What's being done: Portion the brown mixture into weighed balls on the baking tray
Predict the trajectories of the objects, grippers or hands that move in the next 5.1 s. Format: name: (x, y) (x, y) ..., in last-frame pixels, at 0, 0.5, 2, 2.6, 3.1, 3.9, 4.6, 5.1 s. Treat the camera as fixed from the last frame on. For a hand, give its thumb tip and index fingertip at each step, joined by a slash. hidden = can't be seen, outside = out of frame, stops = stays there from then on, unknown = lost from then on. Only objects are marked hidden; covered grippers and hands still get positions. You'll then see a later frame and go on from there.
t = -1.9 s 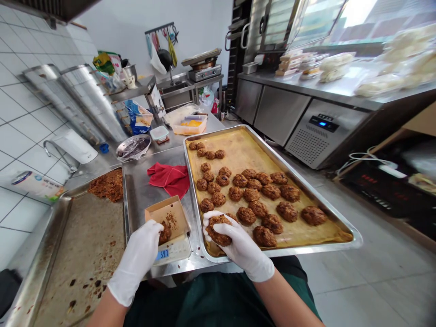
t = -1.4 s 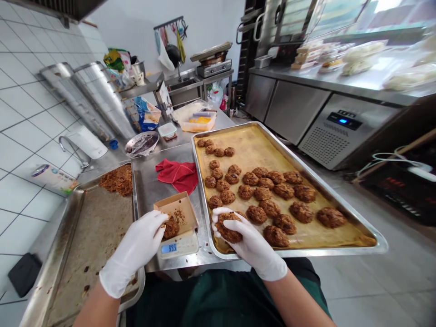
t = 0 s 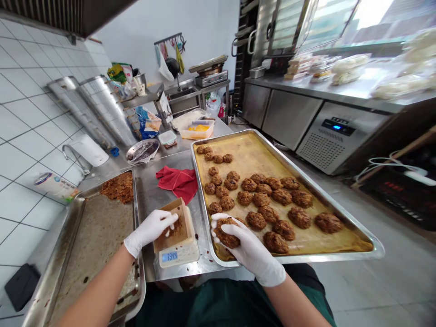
small brown mixture ball: (168, 226) (164, 237) (202, 173) (201, 162) stops
lump of brown mixture: (228, 233) (228, 231) (246, 229) (230, 259) (217, 270) (221, 275) (223, 280) (229, 272)
small brown mixture ball: hidden hidden hidden hidden hidden hidden (202, 272) (177, 225)
left hand: (176, 217)/(171, 230) (172, 217)/(172, 226) (216, 166)/(219, 167) (230, 252)/(229, 237) (215, 256)/(215, 263) (213, 250)/(209, 265) (212, 258)/(208, 267) (178, 222)/(178, 216)
right hand: (223, 227)/(216, 218) (222, 226)/(217, 218) (257, 208)/(236, 204) (233, 241)/(223, 238) unknown

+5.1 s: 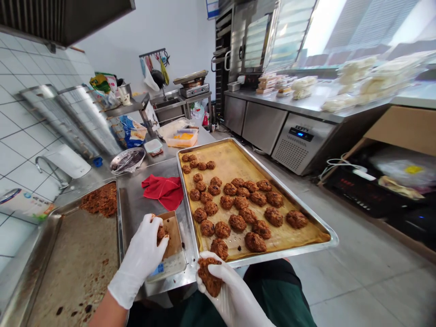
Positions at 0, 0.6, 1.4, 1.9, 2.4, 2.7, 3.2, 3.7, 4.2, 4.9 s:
lump of brown mixture: (210, 275) (206, 274) (206, 270) (209, 267) (221, 268) (221, 264) (220, 263) (217, 263) (220, 268) (226, 265)
small brown mixture ball: (161, 233) (151, 232) (151, 232) (151, 232) (151, 232) (151, 232) (151, 232) (151, 232) (153, 231) (142, 229)
left hand: (161, 231)/(162, 224) (199, 277)/(201, 258) (198, 279)/(205, 267) (191, 271)/(200, 264) (165, 253)/(165, 244) (146, 230)/(150, 228) (121, 239)/(127, 226) (126, 249)/(130, 238) (152, 234)/(155, 221) (148, 216)/(152, 220)
right hand: (211, 264)/(205, 257) (207, 263)/(199, 246) (204, 272)/(194, 253) (201, 264)/(198, 259) (207, 265)/(211, 267) (212, 257)/(213, 260) (218, 251)/(211, 243) (212, 251)/(211, 256) (213, 251)/(208, 252) (221, 246)/(215, 250)

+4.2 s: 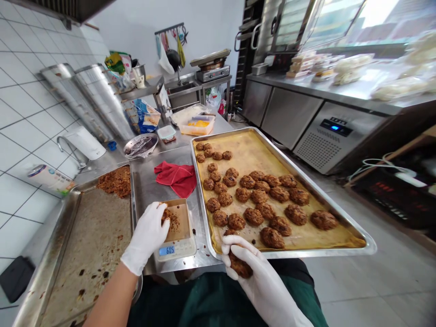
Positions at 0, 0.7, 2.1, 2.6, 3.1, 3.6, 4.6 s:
lump of brown mixture: (239, 261) (246, 258) (247, 261) (259, 262) (264, 266) (242, 248) (215, 277)
small brown mixture ball: (167, 216) (157, 213) (167, 241) (172, 224) (198, 163) (228, 161) (228, 161)
left hand: (166, 219)/(168, 207) (163, 201)/(167, 206) (171, 221)/(176, 226) (190, 210)/(191, 212) (226, 161)/(221, 156) (172, 239)/(179, 233) (217, 271)/(217, 266)
right hand: (233, 243)/(226, 244) (240, 239)/(233, 242) (244, 240)/(237, 242) (257, 242)/(248, 242) (269, 249)/(253, 234) (257, 244)/(241, 228) (209, 276)/(210, 271)

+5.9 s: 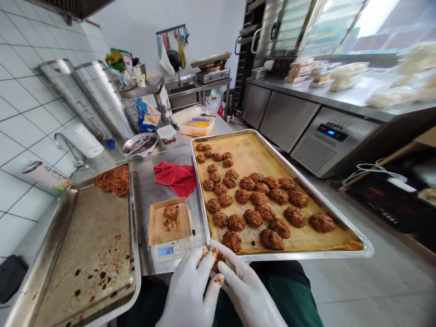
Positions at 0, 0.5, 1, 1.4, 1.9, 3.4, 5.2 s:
lump of brown mixture: (217, 261) (214, 263) (218, 266) (215, 267) (225, 265) (229, 260) hidden
small brown mixture ball: (170, 213) (170, 213) (170, 213) (170, 213) (170, 213) (176, 214) (222, 167)
left hand: (214, 276)/(214, 256) (206, 268)/(214, 259) (206, 269)/(215, 262) (201, 264)/(207, 272) (168, 214)/(171, 211) (180, 218)/(183, 213) (215, 193)/(212, 173)
right hand: (219, 260)/(211, 240) (215, 263)/(208, 247) (217, 265)/(214, 259) (215, 266)/(211, 261) (223, 259)/(218, 256) (231, 253)/(226, 246) unknown

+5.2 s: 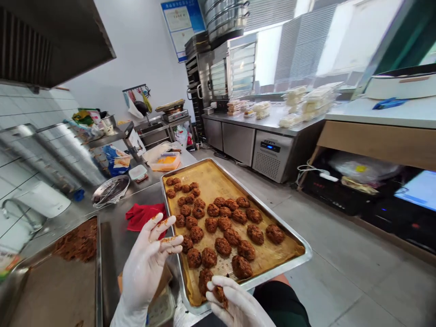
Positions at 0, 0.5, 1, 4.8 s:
lump of brown mixture: hidden (150, 301) (128, 286) hidden
left hand: (160, 238)/(160, 216) (139, 322)/(145, 290) outside (79, 306)/(65, 286)

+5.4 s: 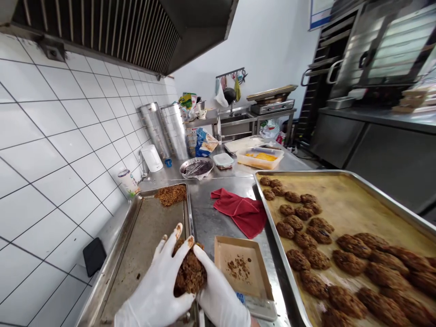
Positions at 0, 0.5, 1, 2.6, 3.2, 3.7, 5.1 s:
large clump of brown mixture: (189, 270) (189, 285) (206, 272) (205, 289) (205, 297) (204, 299) (222, 316)
left hand: (184, 291)/(186, 240) (179, 284)/(176, 256) (202, 273)/(194, 249) outside/(188, 259) (197, 302)/(206, 289) (207, 317)/(199, 275) (228, 326)/(230, 318)
right hand: (196, 251)/(184, 241) (199, 273)/(199, 247) (208, 272)/(209, 251) (217, 254)/(200, 247) (212, 270)/(207, 271) unknown

